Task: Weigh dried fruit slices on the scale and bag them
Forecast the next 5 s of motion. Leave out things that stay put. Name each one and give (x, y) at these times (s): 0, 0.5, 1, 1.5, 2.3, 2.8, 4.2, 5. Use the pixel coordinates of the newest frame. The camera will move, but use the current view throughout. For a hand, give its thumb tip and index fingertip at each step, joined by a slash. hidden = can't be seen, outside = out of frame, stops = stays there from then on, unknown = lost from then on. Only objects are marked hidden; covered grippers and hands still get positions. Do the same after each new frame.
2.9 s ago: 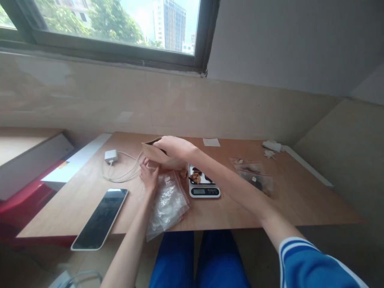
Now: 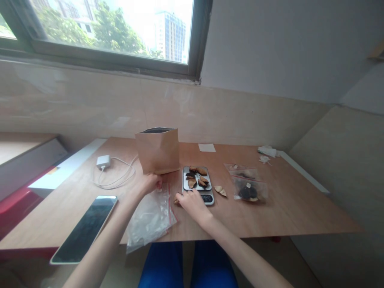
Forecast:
pale dried fruit slice: (221, 191) (221, 191) (221, 191) (221, 191) (221, 191) (221, 191) (201, 171) (202, 170)
curled brown dried fruit slice: (177, 201) (217, 194) (228, 202) (225, 201) (225, 201) (225, 201) hidden hidden
left hand: (155, 185)/(158, 189) (158, 165)/(160, 161) (183, 176)/(188, 173) (183, 178)/(187, 175) (170, 210)/(177, 209) (171, 203)/(174, 196) (178, 203)/(177, 191) (177, 203)/(177, 192)
right hand: (179, 200)/(179, 201) (218, 198)/(215, 192) (229, 205)/(226, 199) (237, 204)/(234, 197) (206, 172)/(206, 169) (224, 184)/(219, 184) (201, 165)/(198, 167) (205, 168)/(204, 167)

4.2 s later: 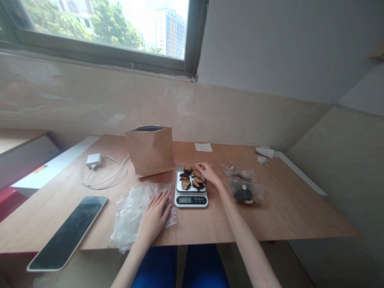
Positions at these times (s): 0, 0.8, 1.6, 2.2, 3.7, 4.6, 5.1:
pale dried fruit slice: (196, 172) (197, 171) (208, 167) stops
right hand: (196, 166)/(194, 168) (200, 169)/(200, 167) (213, 176)/(212, 174) (211, 173)/(209, 172) (211, 178)/(208, 172) (211, 172)/(201, 168) (213, 169)/(204, 166)

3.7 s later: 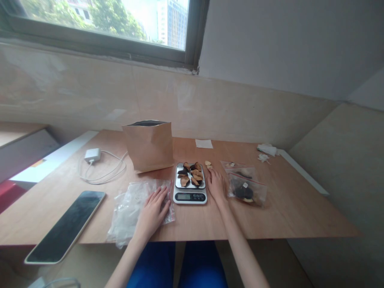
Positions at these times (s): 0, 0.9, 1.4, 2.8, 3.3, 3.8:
orange-brown dried fruit slice: (196, 182) (196, 182) (196, 182) (196, 183) (198, 187) (210, 182)
right hand: (211, 175)/(208, 169) (210, 169)/(200, 165) (214, 166)/(204, 163) (197, 185)/(201, 184) (204, 190)/(204, 190) (216, 184)/(211, 181)

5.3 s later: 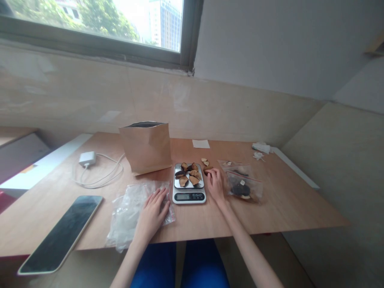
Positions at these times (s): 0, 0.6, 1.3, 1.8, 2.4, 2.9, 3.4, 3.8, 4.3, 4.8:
clear zip bag with red seal: hidden hidden hidden hidden hidden hidden (152, 201) (152, 201) (151, 199) (161, 192)
pale dried fruit slice: (205, 162) (205, 162) (205, 162) (204, 160) (199, 159) (193, 167) stops
dark dried fruit slice: (194, 166) (195, 166) (207, 172) (207, 178) stops
left hand: (168, 202)/(169, 191) (168, 202)/(169, 191) (168, 202)/(169, 191) (168, 202)/(169, 191) (168, 202)/(169, 191) (168, 202)/(169, 191) (168, 202)/(169, 191) (168, 202)/(169, 191) (158, 195)/(158, 186) (159, 195)/(157, 182)
right hand: (209, 175)/(206, 172) (203, 162)/(196, 165) (213, 163)/(211, 174) (204, 161)/(202, 162) (203, 161)/(200, 158) (195, 164)/(192, 164) (206, 162)/(199, 161) (212, 175)/(207, 171) (214, 176)/(208, 170) (169, 192)/(169, 185)

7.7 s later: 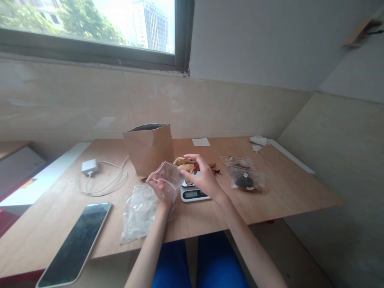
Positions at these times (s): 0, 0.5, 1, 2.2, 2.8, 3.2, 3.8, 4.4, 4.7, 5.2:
pale dried fruit slice: (198, 166) (198, 166) (198, 166) (198, 166) (198, 166) hidden hidden (193, 166) (179, 166) (175, 178)
bunch of orange dried fruit slices: (185, 166) (171, 176) (171, 177) (167, 175) hidden hidden hidden hidden hidden hidden
bunch of dark dried fruit slices: (188, 169) (188, 169) (188, 169) (189, 169) (185, 174) (189, 163) (174, 175) hidden hidden hidden
right hand: (183, 171)/(184, 158) (195, 171)/(190, 170) (191, 184)/(187, 184) (185, 173)/(185, 162) (182, 177)/(181, 173) (188, 160)/(186, 159) (183, 160)/(178, 157) (193, 168)/(194, 161) (182, 170)/(178, 160) (188, 184)/(192, 174)

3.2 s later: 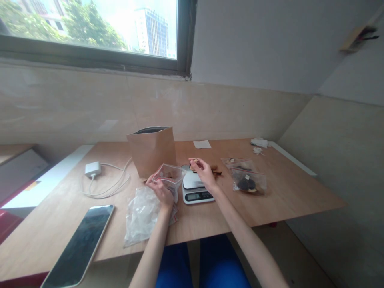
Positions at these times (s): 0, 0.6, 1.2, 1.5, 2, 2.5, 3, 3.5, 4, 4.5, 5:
clear zip bag with red seal: (169, 179) (172, 180) (172, 182) (174, 185) (173, 184) (202, 179) (205, 201) (201, 213) stops
pale dried fruit slice: hidden hidden (195, 168) (182, 168) (177, 180) (205, 180) hidden hidden hidden hidden hidden
bunch of dark dried fruit slices: (191, 165) (176, 177) hidden hidden hidden hidden hidden hidden hidden hidden hidden
left hand: (157, 180)/(155, 177) (159, 180)/(157, 177) (162, 181)/(161, 178) (165, 183)/(162, 179) (163, 183)/(159, 180) (171, 174)/(171, 168) (178, 182)/(192, 181) (178, 198)/(184, 197) (180, 200)/(183, 197) (180, 199)/(179, 200) (178, 200)/(177, 202)
right hand: (191, 162)/(188, 161) (186, 162)/(180, 159) (195, 170)/(196, 163) (185, 172)/(181, 162) (191, 187)/(194, 176) (217, 177)/(212, 174) (226, 190)/(216, 193) (225, 193)/(217, 193) (219, 195)/(212, 193) (223, 193)/(213, 193) (224, 195)/(215, 198)

